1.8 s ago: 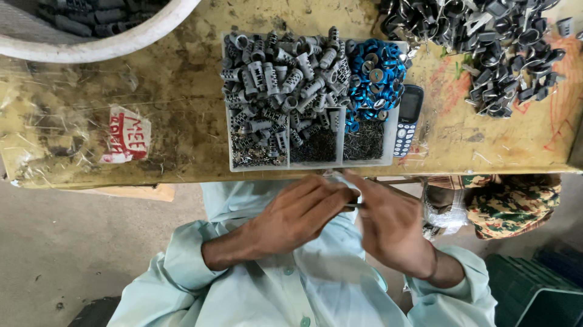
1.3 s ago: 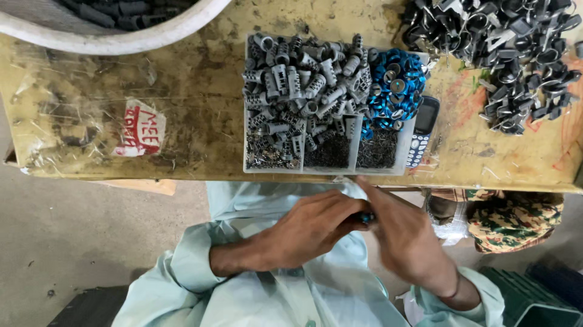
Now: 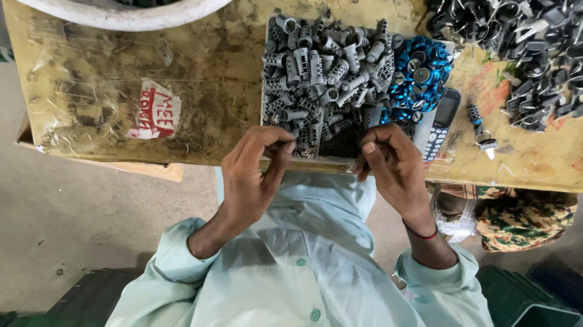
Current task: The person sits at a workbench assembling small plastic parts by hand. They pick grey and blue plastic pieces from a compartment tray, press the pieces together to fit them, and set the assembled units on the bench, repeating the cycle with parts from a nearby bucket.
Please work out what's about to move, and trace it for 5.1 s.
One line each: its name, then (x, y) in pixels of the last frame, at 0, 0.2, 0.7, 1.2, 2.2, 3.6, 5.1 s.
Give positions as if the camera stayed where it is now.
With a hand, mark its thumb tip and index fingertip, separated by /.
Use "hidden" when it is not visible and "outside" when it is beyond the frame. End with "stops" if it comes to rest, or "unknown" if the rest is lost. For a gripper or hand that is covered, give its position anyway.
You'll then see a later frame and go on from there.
left hand: (293, 149)/(292, 139) (317, 162)/(321, 149) (341, 179)/(350, 169) (338, 183)/(341, 177) (307, 176)/(307, 170) (350, 179)/(356, 174) (351, 185)/(348, 183)
right hand: (369, 145)/(367, 145) (367, 156)/(363, 154) (359, 173)/(353, 175) (368, 181)/(363, 158) (361, 229)/(344, 224) (364, 183)/(374, 180) (363, 177)/(363, 159)

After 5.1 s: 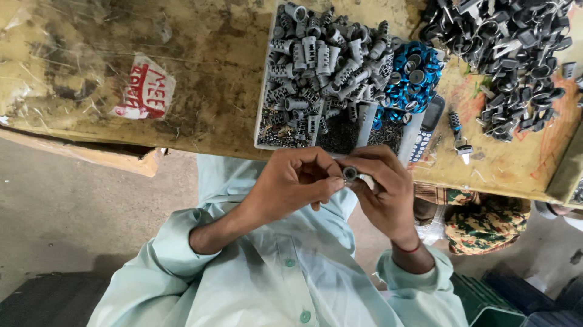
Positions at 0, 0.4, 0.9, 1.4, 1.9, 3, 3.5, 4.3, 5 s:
grey lock cylinder with blue cap: (455, 124) (455, 124) (455, 124) (455, 124) (455, 124) (455, 124) (455, 124) (389, 144) (337, 161)
pair of black-headed keys on a ring: (464, 150) (464, 150) (464, 150) (464, 150) (464, 150) (464, 150) (464, 150) (487, 156) (356, 186)
grey slotted lock cylinder: (350, 174) (340, 179) (340, 182) (345, 189) (345, 185) (348, 184) (349, 184) (351, 184) (333, 188)
left hand: (338, 184)/(334, 182) (334, 187)/(323, 187) (335, 189)/(337, 177) (336, 201)/(343, 194) (336, 197)/(339, 191) (324, 202)/(339, 193) (318, 205)/(344, 191) (349, 191)/(363, 172) (342, 201)/(346, 183)
right hand: (347, 178)/(350, 159) (352, 184)/(346, 173) (343, 188)/(350, 171) (371, 136)/(380, 130) (370, 138)/(378, 130) (365, 190)/(362, 181) (347, 200)/(358, 174) (471, 163)/(479, 165) (333, 212)/(356, 181)

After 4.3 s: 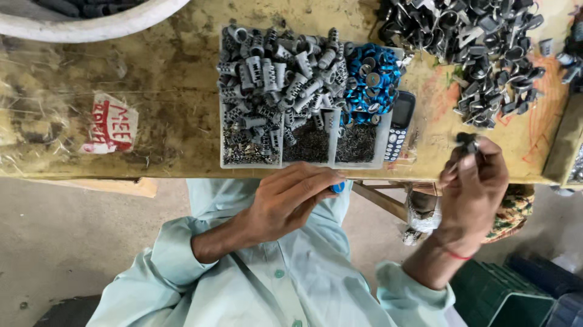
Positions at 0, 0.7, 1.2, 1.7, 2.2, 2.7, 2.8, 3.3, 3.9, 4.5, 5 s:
grey lock cylinder with blue cap: (367, 143) (317, 166) hidden hidden hidden hidden hidden hidden hidden hidden hidden
pair of black-headed keys on a ring: (468, 144) (338, 189) hidden hidden hidden hidden hidden hidden hidden hidden hidden
grey slotted lock cylinder: (331, 188) (317, 192) hidden hidden hidden hidden hidden hidden hidden hidden hidden
left hand: (331, 194)/(339, 175) (326, 205)/(327, 187) (250, 154)/(252, 144) (254, 151)/(250, 147) (259, 158)/(259, 148) (317, 156)/(321, 144) (318, 158)/(324, 146) (309, 160)/(316, 150) (310, 172)/(312, 164) (317, 177)/(318, 168) (317, 186)/(322, 181)
right hand: (456, 152)/(465, 153) (323, 216)/(340, 183) (342, 153)/(347, 142) (328, 147)/(324, 131) (331, 144)/(331, 144) (338, 151)/(330, 151) (337, 152)/(328, 152) (329, 158)/(326, 149) (351, 165)/(354, 154) (361, 159)/(363, 154) (329, 195)/(335, 187)

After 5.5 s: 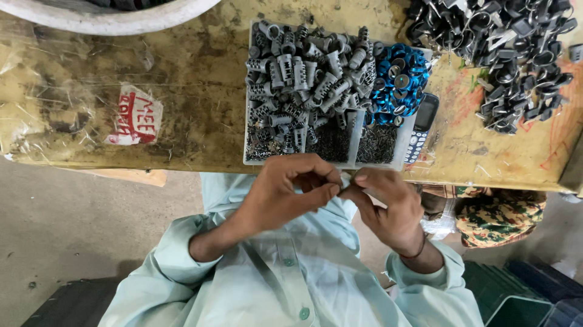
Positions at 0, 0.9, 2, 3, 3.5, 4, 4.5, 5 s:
round blue cap: hidden hidden hidden (415, 134) (364, 173) (342, 187) (343, 204) (349, 183)
left hand: (333, 191)/(338, 183) (329, 189)/(333, 184) (332, 192)/(320, 194) (338, 198)/(348, 191) (326, 200)/(342, 193) (322, 203)/(332, 193) (334, 206)/(351, 191) (342, 190)/(354, 173)
right hand: (344, 190)/(354, 180) (351, 173)/(353, 160) (355, 185)/(346, 178) (414, 140)/(419, 135) (371, 186)/(369, 169) (350, 191)/(351, 184) (426, 148)/(422, 133) (454, 143)/(445, 145)

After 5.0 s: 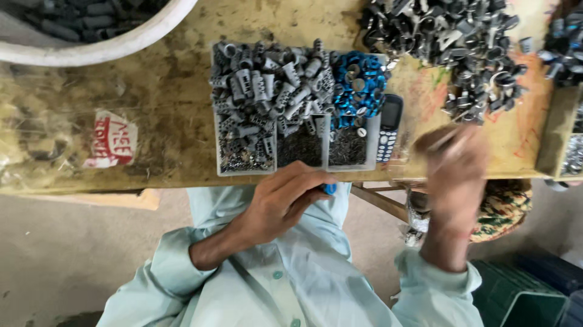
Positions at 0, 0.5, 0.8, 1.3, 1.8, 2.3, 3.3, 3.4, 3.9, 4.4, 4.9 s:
round blue cap: (330, 189) (363, 166) (385, 151) (425, 124) stops
pair of black-headed keys on a ring: (444, 141) (336, 206) (369, 181) (426, 138) stops
left hand: (322, 196)/(329, 178) (323, 212)/(330, 186) (250, 166)/(248, 156) (234, 165)/(242, 147) (248, 161)/(241, 159) (277, 172)/(280, 162) (310, 179)/(317, 170) (310, 180)/(317, 170) (300, 172)/(307, 162) stops
right hand: (427, 142)/(418, 144) (355, 208)/(342, 182) (419, 144)/(426, 122) (315, 153)/(312, 141) (316, 149)/(317, 139) (321, 167)/(321, 163) (330, 174)/(326, 176) (329, 173)/(325, 175) (322, 157)/(322, 152) (320, 166)/(322, 160) (320, 168)/(325, 160)

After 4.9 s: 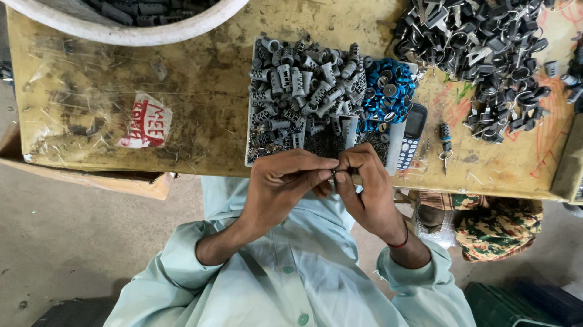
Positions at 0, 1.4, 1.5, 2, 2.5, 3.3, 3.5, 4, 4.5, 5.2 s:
left hand: (323, 175)/(332, 164) (333, 176)/(334, 169) (336, 176)/(337, 169) (335, 187)/(338, 184) (329, 187)/(332, 189) (334, 188)/(331, 190) (331, 186)/(326, 186) (330, 189)/(324, 186) (339, 204)/(342, 194) (333, 202)/(337, 194)
right hand: (338, 172)/(344, 165) (378, 158)/(380, 151) (360, 173)/(365, 166) (346, 188)/(350, 183) (346, 181)/(348, 170) (353, 185)/(346, 169) (350, 181)/(346, 170) (347, 185)/(345, 178) (392, 132)/(399, 123) (369, 150)/(376, 140)

